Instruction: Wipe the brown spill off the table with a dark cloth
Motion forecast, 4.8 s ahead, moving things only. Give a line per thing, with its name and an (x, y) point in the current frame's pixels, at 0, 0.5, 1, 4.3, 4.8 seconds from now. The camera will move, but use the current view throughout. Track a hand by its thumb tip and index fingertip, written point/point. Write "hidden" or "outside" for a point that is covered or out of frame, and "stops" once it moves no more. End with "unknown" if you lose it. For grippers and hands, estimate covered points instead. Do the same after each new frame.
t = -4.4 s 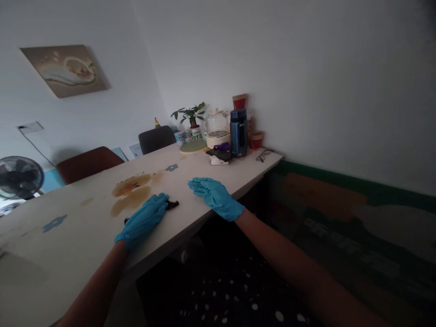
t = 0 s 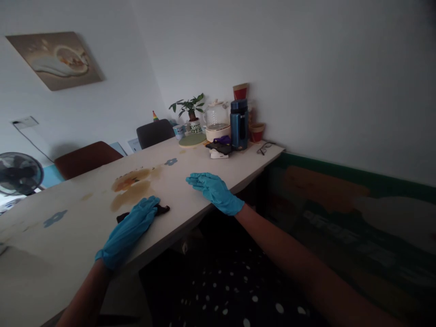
dark cleaning cloth: hidden (146, 218) (155, 205) (110, 232) (148, 214)
right hand: (195, 188)/(191, 178) (196, 188)/(190, 179) (195, 186)/(189, 179) (196, 186)/(189, 183) (182, 181)/(176, 183)

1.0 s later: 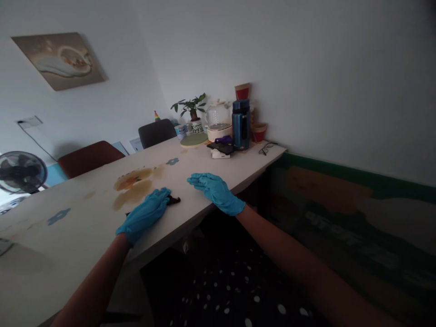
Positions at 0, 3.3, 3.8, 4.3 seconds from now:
dark cleaning cloth: (157, 204) (113, 230) (150, 213) (146, 215)
left hand: (163, 205)/(167, 193) (102, 239)/(111, 220) (145, 207)/(147, 196) unknown
right hand: (197, 186)/(191, 179) (198, 186)/(191, 182) (183, 181)/(177, 183) (144, 220)/(135, 207)

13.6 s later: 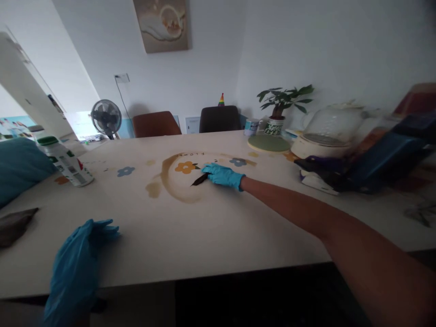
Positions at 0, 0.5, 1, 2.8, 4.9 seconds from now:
dark cleaning cloth: (204, 178) (177, 166) (151, 186) (163, 195) (200, 173)
left hand: (92, 218)/(105, 223) (93, 220)/(107, 229) (94, 218)/(105, 226) (102, 219)/(109, 217) (99, 219)/(105, 220)
right hand: (209, 178)/(197, 175) (172, 166)/(174, 166) (147, 195)/(149, 193) (158, 200)/(156, 197) (193, 174)/(192, 169)

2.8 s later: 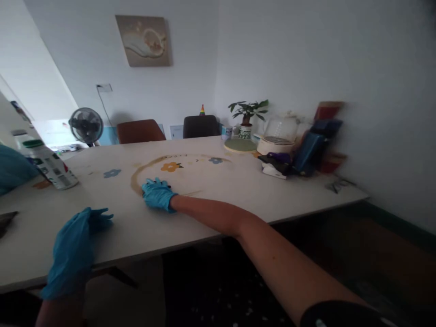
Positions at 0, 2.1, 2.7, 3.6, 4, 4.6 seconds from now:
dark cleaning cloth: (150, 192) (184, 171) (161, 188) (191, 179) (146, 185) hidden
right hand: (146, 197)/(143, 195) (178, 171)/(177, 168) (155, 195)/(149, 192) (184, 183)/(180, 181) (143, 190)/(141, 189) unknown

